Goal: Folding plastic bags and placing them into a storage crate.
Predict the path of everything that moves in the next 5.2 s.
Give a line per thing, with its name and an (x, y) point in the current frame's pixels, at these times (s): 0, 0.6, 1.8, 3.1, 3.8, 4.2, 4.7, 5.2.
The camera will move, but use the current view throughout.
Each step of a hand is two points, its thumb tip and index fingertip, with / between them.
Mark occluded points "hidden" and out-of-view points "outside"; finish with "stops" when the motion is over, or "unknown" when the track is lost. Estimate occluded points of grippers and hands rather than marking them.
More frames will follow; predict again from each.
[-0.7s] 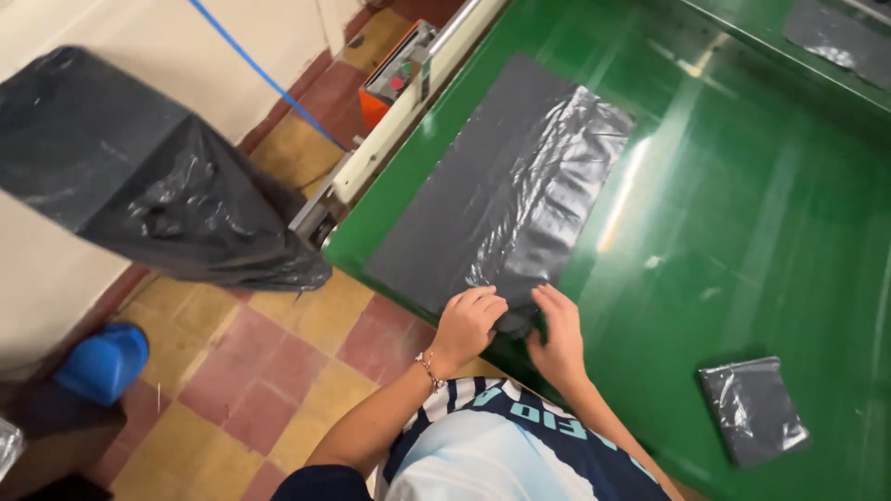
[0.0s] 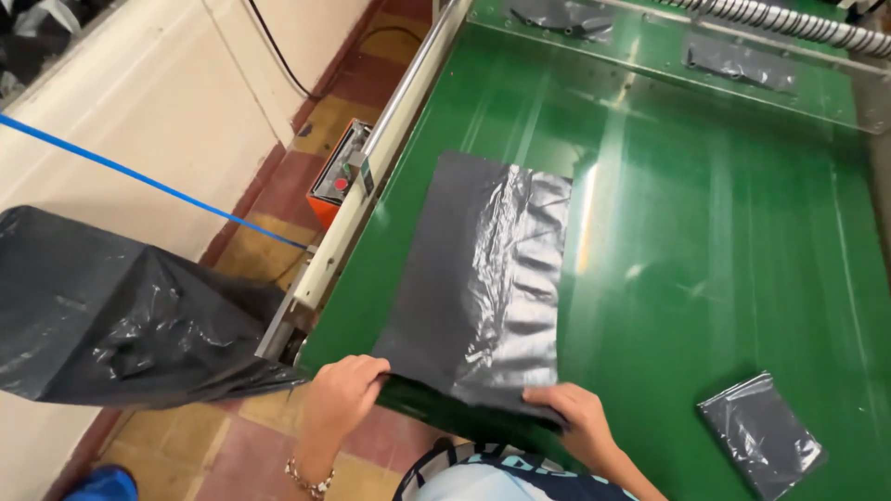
dark gray plastic bag: (480, 285) (502, 274) (494, 270) (509, 331) (533, 325) (629, 378) (790, 449) (785, 444)
folded dark gray plastic bag: (760, 434) (760, 434) (760, 434) (760, 434) (760, 434) (760, 434) (746, 471) (747, 469)
left hand: (379, 377)/(385, 373) (453, 209)/(447, 206) (504, 259)/(501, 255) (477, 384)/(466, 379) (515, 306)/(497, 300) (613, 372)/(599, 358) (767, 411)/(745, 402) (759, 412)/(737, 386)
right hand: (536, 414)/(528, 400) (572, 250)/(574, 239) (545, 233)/(551, 221) (477, 384)/(473, 374) (547, 342)/(540, 342) (629, 400)/(654, 381) (809, 480)/(864, 473) (818, 475)/(856, 462)

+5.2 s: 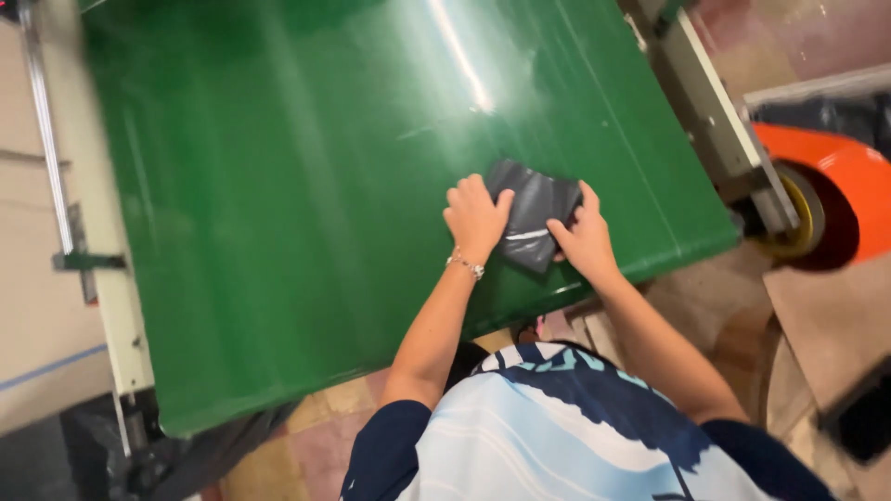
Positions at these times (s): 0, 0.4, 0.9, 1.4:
dark gray plastic bag: (532, 212) (542, 240) (565, 444) (720, 486)
folded dark gray plastic bag: (529, 248) (540, 261) (553, 437) (694, 474)
left hand: (510, 197)/(481, 189) (523, 239)/(514, 223) (556, 424)/(568, 419) (576, 447)/(582, 436)
right hand: (552, 224)/(584, 186) (550, 257)/(594, 200) (566, 448)/(573, 407) outside

